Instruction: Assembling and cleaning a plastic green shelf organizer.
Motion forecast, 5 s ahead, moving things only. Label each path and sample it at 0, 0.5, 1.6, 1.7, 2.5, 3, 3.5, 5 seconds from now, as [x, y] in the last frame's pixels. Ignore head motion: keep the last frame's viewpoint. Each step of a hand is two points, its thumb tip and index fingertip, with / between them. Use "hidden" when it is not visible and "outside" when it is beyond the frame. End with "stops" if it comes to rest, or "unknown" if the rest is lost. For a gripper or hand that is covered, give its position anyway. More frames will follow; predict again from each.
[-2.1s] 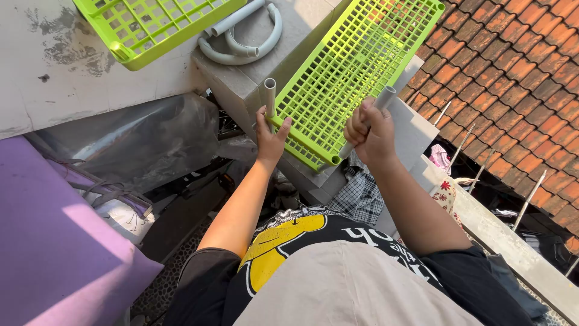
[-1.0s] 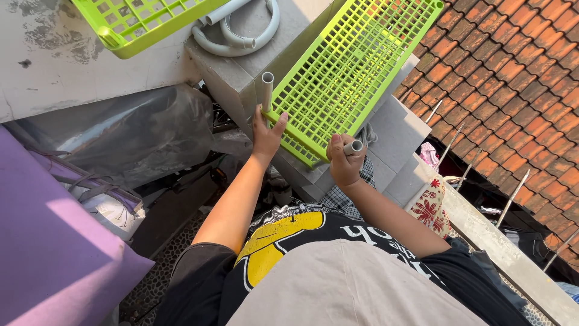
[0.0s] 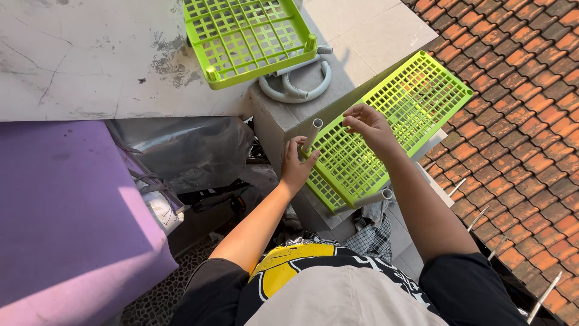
green plastic shelf rack with gray legs: [391, 125] [379, 129] [479, 163] [497, 164] [519, 200] [502, 191] [502, 212] [412, 126]
straight gray plastic tube: [371, 199] [371, 199] [380, 175] [383, 151] [419, 114] [404, 92] [488, 59] [460, 40]
left hand: [318, 151]/[306, 140] [314, 151]/[307, 140] [347, 187]/[341, 176] [362, 211]/[360, 202] [458, 178]/[471, 175] [437, 156]/[447, 153] [462, 121]/[476, 132] [339, 151]/[335, 151]
right hand: [349, 117]/[346, 114] [375, 102]/[386, 92] [466, 188]/[479, 172] [472, 189]/[491, 176] [497, 215]/[512, 208] [484, 299]/[479, 271] outside/[576, 284] [334, 101]/[329, 88]

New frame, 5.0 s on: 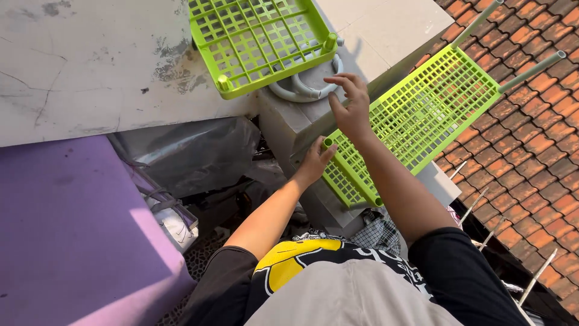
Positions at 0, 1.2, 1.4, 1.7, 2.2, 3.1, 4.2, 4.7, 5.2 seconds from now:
straight gray plastic tube: hidden [382, 93] [361, 102] [350, 110] [336, 121] [334, 127] [336, 127] [330, 128] [330, 128]
left hand: [336, 146]/[331, 146] [331, 146]/[328, 146] [330, 145]/[328, 145] [331, 146]/[326, 139] [334, 153]/[329, 142] [334, 154]/[326, 135] [337, 153]/[325, 143] [332, 148]/[324, 143] [329, 148]/[321, 138]
right hand: [332, 95]/[326, 80] [377, 119]/[379, 108] [351, 132]/[376, 96] [346, 113]/[338, 113] [320, 113]/[326, 131] [319, 115]/[319, 134] [325, 110]/[325, 131] [357, 73]/[337, 82] [302, 45]/[301, 32]

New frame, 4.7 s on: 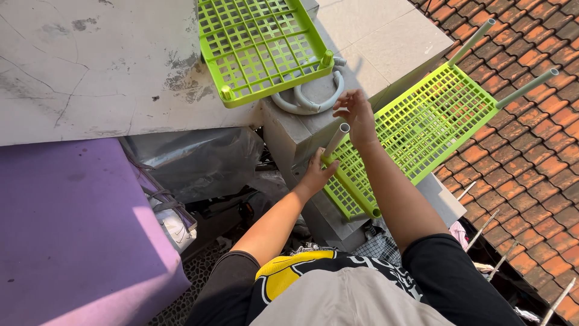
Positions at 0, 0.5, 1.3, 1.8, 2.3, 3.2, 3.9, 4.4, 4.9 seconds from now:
green plastic shelf rack with gray legs: [414, 134] [415, 127] [410, 151] [420, 143] [416, 148] [415, 150] [440, 158] [434, 167] [434, 167]
green plastic grid tray: [258, 41] [258, 41] [258, 41] [258, 41] [258, 41] [258, 41] [258, 41] [260, 38] [293, 32]
straight gray plastic tube: [336, 141] [336, 141] [336, 141] [336, 141] [336, 141] [336, 141] [343, 148] [345, 162] [345, 162]
straight gray plastic tube: hidden hidden [436, 127] [424, 199] [413, 206] [409, 217] [403, 222] [403, 229] [403, 229]
left hand: [339, 162]/[331, 157] [335, 163]/[328, 152] [340, 167]/[322, 153] [361, 194]/[343, 182] [361, 195]/[346, 179] [354, 190]/[333, 183] [354, 137]/[344, 142] [251, 81]/[250, 70] [280, 102]/[280, 85]
right hand: [361, 91]/[342, 99] [311, 64]/[310, 53] [431, 126]/[429, 125] [416, 186]/[410, 188] [407, 196]/[402, 208] [408, 202]/[422, 190] [389, 202]/[408, 196] [426, 222]/[412, 192] [455, 204]/[455, 189]

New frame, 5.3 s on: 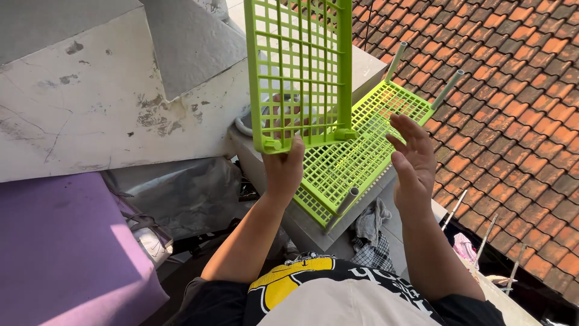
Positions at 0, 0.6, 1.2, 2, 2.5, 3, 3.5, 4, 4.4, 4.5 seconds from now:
green plastic shelf rack with gray legs: [366, 145] [366, 145] [366, 145] [331, 176] [336, 179] [334, 180] [333, 181] stops
green plastic grid tray: [300, 63] [452, 75] [386, 105] [377, 106] [380, 104] [384, 100] [383, 102] stops
left hand: [298, 141]/[291, 125] [368, 191]/[386, 151] [296, 156]/[290, 131] [300, 147]/[303, 147] [294, 129]/[304, 143] [295, 128]/[304, 144] [292, 129]/[302, 146] [293, 131]/[307, 143] stops
right hand: [395, 155]/[406, 117] [420, 144]/[412, 113] [401, 149]/[389, 121] [395, 149]/[385, 121] [393, 149]/[382, 122] [394, 151]/[385, 119] [391, 150]/[386, 115] [391, 159]/[386, 125] stops

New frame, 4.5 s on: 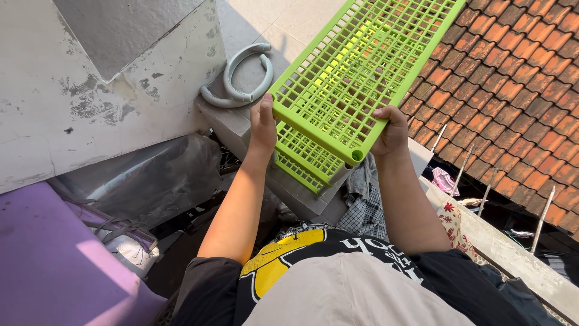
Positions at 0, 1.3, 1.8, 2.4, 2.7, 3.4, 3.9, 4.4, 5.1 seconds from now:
green plastic shelf rack with gray legs: [317, 152] [306, 146] [307, 151] [308, 147] [305, 147] [345, 143] [356, 153] [360, 143] [415, 153]
green plastic grid tray: [364, 54] [367, 64] [365, 65] [360, 63] [354, 65] [357, 64] [351, 73] [344, 74] [447, 80]
left hand: [265, 96]/[281, 107] [349, 180]/[339, 160] [349, 171]/[348, 167] [350, 170]/[348, 166] [344, 167]/[339, 170] [325, 156]/[324, 172] [301, 169]/[305, 185] [285, 173]/[294, 184] [292, 80]/[303, 108]
right hand: [377, 114]/[371, 71] [377, 118]/[363, 81] [377, 120]/[371, 77] [374, 117]/[356, 95] [389, 119]/[366, 104] [414, 124]/[410, 110] [452, 75]/[466, 62] [478, 32]/[460, 21] outside

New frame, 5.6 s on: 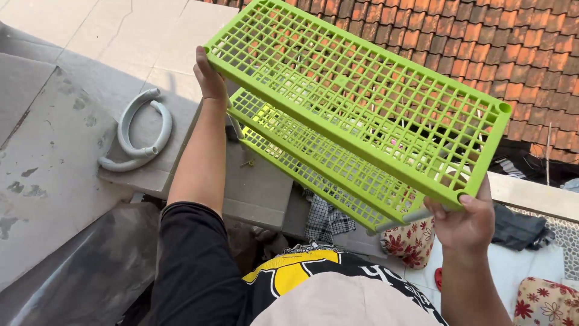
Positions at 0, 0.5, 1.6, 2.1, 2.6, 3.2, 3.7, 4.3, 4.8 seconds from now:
green plastic shelf rack with gray legs: [330, 158] [300, 158] [262, 173] [275, 183] stops
green plastic grid tray: [353, 91] [325, 88] [267, 92] [267, 83] stops
gray cleaning cloth: [310, 179] [310, 179] [310, 179] [310, 179] [310, 179] [310, 179] [310, 179] [318, 159] [322, 161]
left hand: [198, 47]/[219, 60] [231, 1]/[228, 5] [207, 169]/[213, 148] [250, 143]/[204, 100] [254, 144]/[219, 105] [274, 146]/[230, 91] [308, 157]/[274, 109] [293, 152]/[254, 112] [293, 155]/[253, 113]
right hand: [466, 199]/[459, 163] [348, 206]/[375, 173] [235, 215]/[241, 170] [254, 174]/[244, 135] [257, 172]/[249, 128] [268, 173]/[269, 117] [351, 110]/[347, 98] [317, 176]/[333, 157] [329, 153]/[328, 150]

